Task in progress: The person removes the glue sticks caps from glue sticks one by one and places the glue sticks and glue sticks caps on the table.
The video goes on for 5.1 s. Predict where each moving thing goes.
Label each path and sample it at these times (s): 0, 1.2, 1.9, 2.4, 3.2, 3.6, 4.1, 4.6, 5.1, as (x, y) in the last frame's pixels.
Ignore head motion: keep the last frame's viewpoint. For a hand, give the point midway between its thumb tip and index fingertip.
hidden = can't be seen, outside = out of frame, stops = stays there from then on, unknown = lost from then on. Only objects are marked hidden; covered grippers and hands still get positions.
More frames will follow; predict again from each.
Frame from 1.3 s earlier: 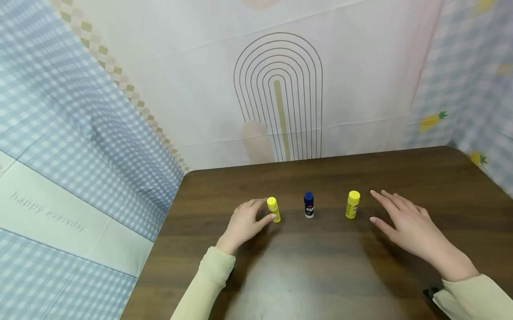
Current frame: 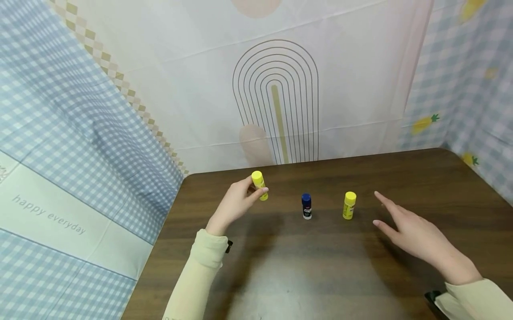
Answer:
yellow glue stick: (261, 189) (282, 198) (303, 210) (310, 217) (307, 223) stops
yellow glue stick cap: (257, 177) (298, 196) (320, 210) (327, 216) (325, 223) stops
left hand: (267, 190) (284, 198) (306, 212) (313, 218) (311, 225) (309, 222) (314, 224) stops
right hand: (374, 207) (372, 209) (324, 208) (324, 221) (321, 230) stops

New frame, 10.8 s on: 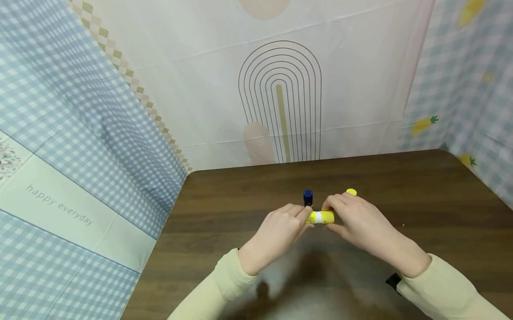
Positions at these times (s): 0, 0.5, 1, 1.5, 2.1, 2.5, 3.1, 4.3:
yellow glue stick: (312, 217) (310, 214) (309, 213) (308, 214) (305, 215) (304, 215) (302, 216) (280, 216)
yellow glue stick cap: (328, 217) (326, 214) (326, 213) (326, 214) (323, 215) (323, 215) (329, 214) (426, 208)
left hand: (313, 218) (310, 216) (310, 215) (308, 216) (307, 218) (304, 218) (303, 219) (281, 219)
right hand: (325, 220) (323, 218) (325, 217) (320, 218) (317, 218) (320, 219) (327, 218) (419, 211)

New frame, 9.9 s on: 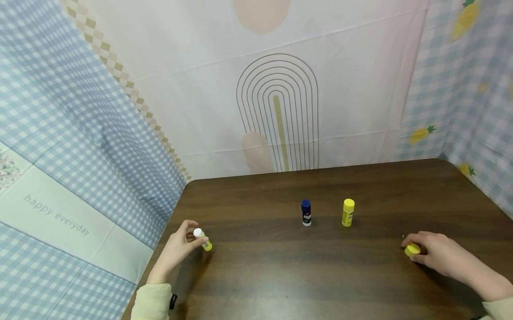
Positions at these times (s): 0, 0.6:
left hand: (205, 231) (214, 219)

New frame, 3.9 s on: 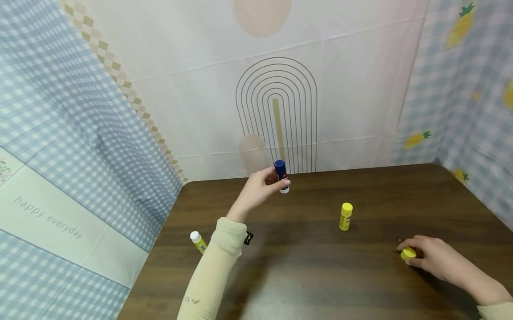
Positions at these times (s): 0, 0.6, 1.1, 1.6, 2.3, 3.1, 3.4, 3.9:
dark blue glue stick: (282, 177) (276, 181) (272, 183) (283, 190) (295, 200) (303, 205) stops
left hand: (289, 182) (282, 186) (277, 184) (280, 190) (288, 200) (297, 203) stops
right hand: (404, 256) (403, 255) (402, 254) (400, 253) (366, 206) (311, 210) stops

